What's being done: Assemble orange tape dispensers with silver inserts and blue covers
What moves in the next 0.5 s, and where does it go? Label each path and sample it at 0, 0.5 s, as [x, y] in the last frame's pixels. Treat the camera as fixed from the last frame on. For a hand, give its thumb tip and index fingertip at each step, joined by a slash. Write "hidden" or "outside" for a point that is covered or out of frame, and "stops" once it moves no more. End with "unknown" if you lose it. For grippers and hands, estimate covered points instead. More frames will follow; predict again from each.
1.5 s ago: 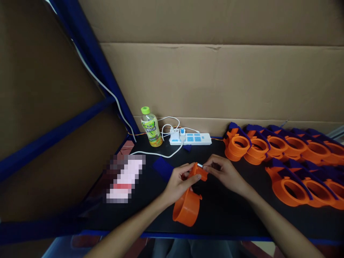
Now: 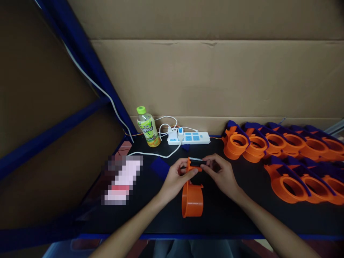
left hand: [198, 170]/[194, 164] [193, 165]/[192, 166]
right hand: [202, 166]/[202, 162] [201, 159]/[195, 157]

